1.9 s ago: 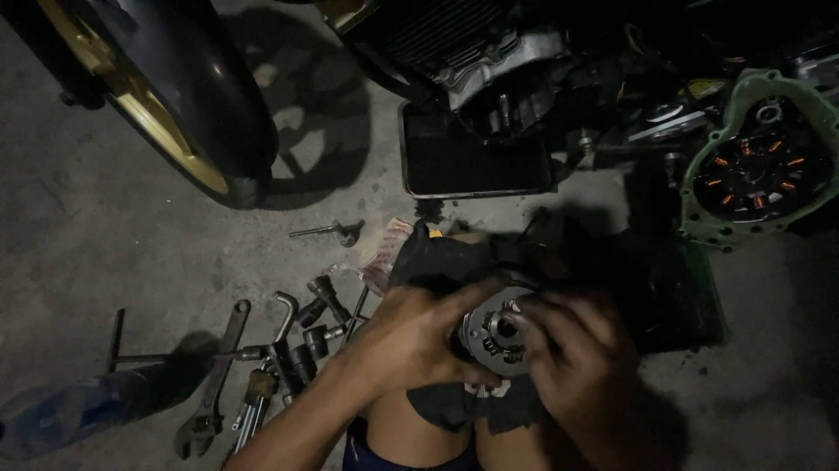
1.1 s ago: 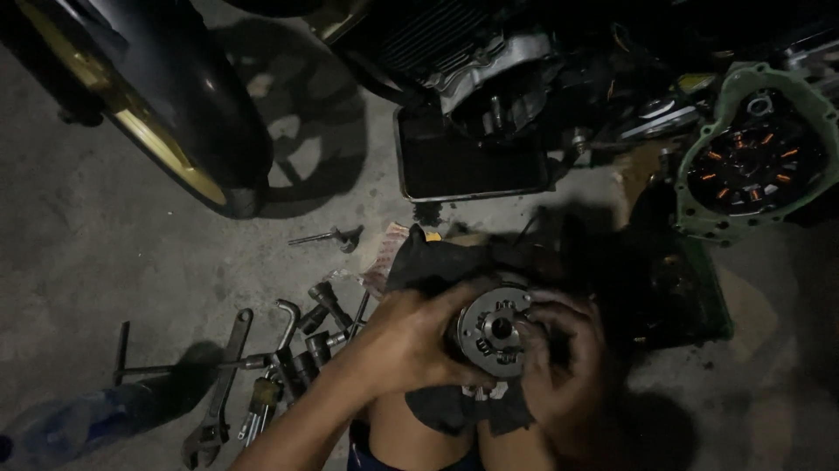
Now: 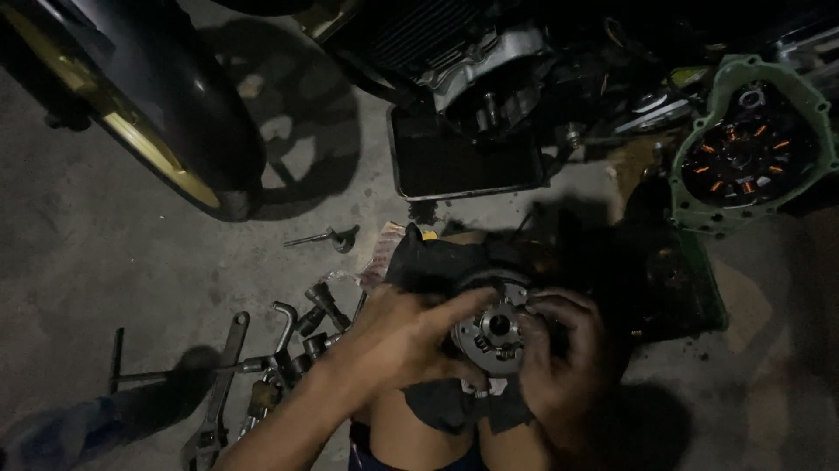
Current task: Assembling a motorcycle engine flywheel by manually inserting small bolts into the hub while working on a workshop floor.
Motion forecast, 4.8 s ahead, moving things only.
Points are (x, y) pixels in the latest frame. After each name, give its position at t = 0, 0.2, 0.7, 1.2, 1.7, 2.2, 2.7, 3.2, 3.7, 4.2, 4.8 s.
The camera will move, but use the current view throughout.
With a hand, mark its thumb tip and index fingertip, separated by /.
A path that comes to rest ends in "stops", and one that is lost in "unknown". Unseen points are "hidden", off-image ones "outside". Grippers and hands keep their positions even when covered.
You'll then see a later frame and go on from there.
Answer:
left hand: (469, 379)/(488, 293) (462, 376)/(492, 312) (462, 373)/(486, 306) (464, 375)/(485, 307) (463, 375)/(485, 308) (480, 376)/(480, 279) stops
right hand: (528, 323)/(539, 308) (523, 326)/(535, 313) (512, 319)/(517, 305) (522, 325)/(521, 300) (518, 317)/(513, 301) (519, 321)/(511, 302) (515, 325)/(513, 301) (514, 323)/(509, 303) (514, 320)/(515, 306) (512, 321)/(514, 302) (531, 316)/(537, 298)

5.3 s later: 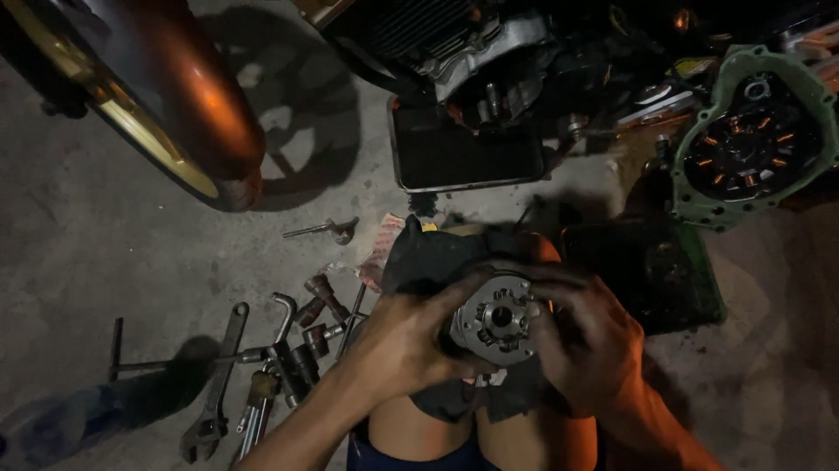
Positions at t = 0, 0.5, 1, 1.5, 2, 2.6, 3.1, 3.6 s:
left hand: (475, 366)/(481, 272) (479, 369)/(483, 275) (482, 367)/(483, 276) (476, 370)/(484, 275) (474, 371)/(482, 281) (463, 382)/(483, 345) (473, 379)/(494, 350) (477, 378)/(496, 350)
right hand: (535, 320)/(534, 292) (519, 315)/(522, 290) (518, 321)/(518, 296) (533, 368)/(535, 355) (504, 359)/(504, 351) (504, 353)/(503, 341) (522, 312)/(524, 291) (527, 323)/(512, 294)

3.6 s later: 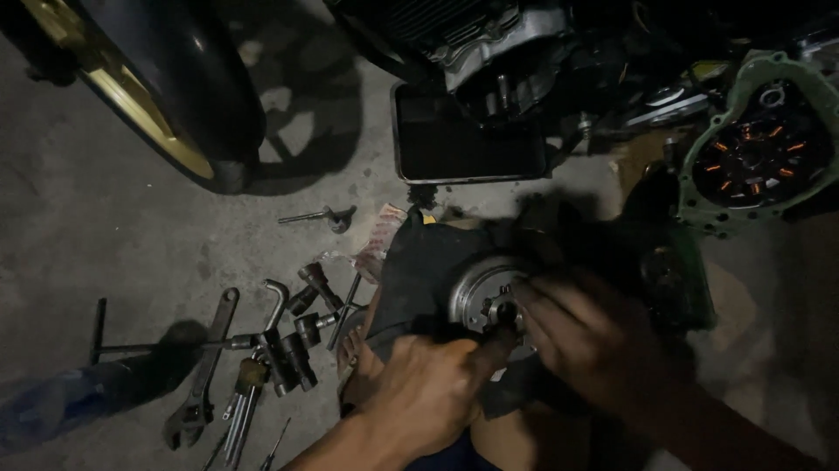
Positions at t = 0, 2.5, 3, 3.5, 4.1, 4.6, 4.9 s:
round metal flywheel with starter clutch hub: (501, 309) hidden hidden hidden (519, 326) stops
clear plastic parts bag with red print: (379, 239) (366, 246) (362, 248) (353, 222) (365, 253) stops
left hand: (479, 376)/(500, 349) (341, 262)/(335, 279) (352, 261)/(340, 261) (358, 253)/(346, 228) (518, 386)/(509, 301) (535, 385)/(516, 333) (528, 384)/(517, 328)

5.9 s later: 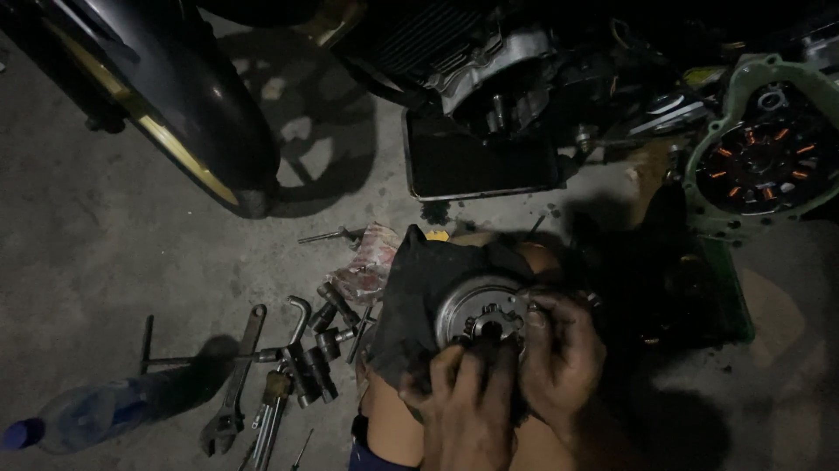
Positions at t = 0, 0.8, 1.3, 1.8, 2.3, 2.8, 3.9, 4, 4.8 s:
left hand: (512, 395)/(510, 345) (505, 410)/(520, 346) (500, 403)/(518, 352) (509, 404)/(519, 356) (518, 401)/(523, 357) (522, 392)/(523, 356) (504, 392)/(517, 354) (503, 393)/(519, 353) (501, 395)/(515, 359)
right hand: (536, 318)/(540, 301) (535, 320)/(540, 303) (534, 323)/(538, 306) (513, 332)/(505, 312) (516, 328)/(506, 308) (515, 332)/(508, 312) (512, 337)/(502, 314) (512, 335)/(500, 311) (517, 337)/(508, 318)

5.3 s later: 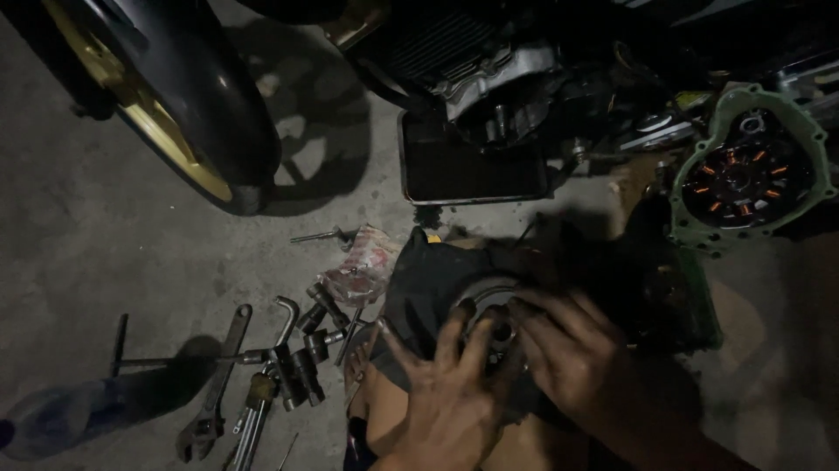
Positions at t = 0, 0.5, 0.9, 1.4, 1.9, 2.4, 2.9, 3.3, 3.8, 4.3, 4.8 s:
left hand: (509, 395)/(500, 381) (509, 385)/(518, 352) (505, 388)/(525, 358) (510, 393)/(519, 373) (517, 386)/(495, 291) stops
right hand: (521, 329)/(512, 307) (526, 335)/(513, 311) (521, 330)/(511, 312) (523, 332)/(517, 316) (517, 331)/(510, 312) (518, 330)/(515, 312) (515, 325)/(516, 327) (521, 343)/(516, 332) (520, 334)/(513, 328) (522, 331)/(521, 321) (537, 352)/(521, 323)

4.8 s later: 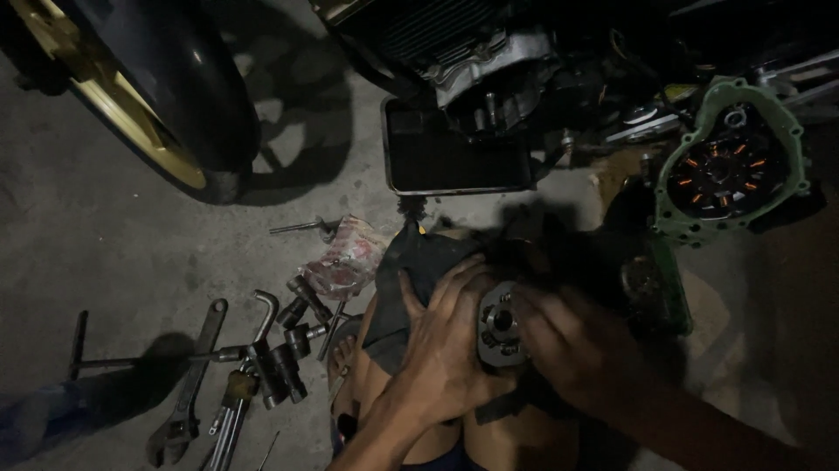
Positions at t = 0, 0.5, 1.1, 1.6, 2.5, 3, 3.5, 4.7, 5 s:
round metal flywheel with starter clutch hub: (501, 319) (501, 321) (511, 322) (519, 321) (523, 323) (523, 323) (527, 322) (519, 328) (519, 327)
left hand: (514, 379)/(500, 283) (520, 370)/(501, 280) (514, 377)/(505, 284) (512, 376)/(513, 282) (517, 385)/(517, 313) (517, 385)/(519, 316) (527, 386)/(521, 317) (515, 387)/(526, 278) (512, 389)/(534, 284)
right hand: (534, 341)/(521, 312) (523, 327)/(517, 302) (552, 306)/(553, 294) (559, 294)/(556, 279) (559, 303)/(558, 287) (550, 315)/(548, 297) (532, 326)/(531, 299) (544, 315)/(548, 296) (545, 314)/(550, 298)

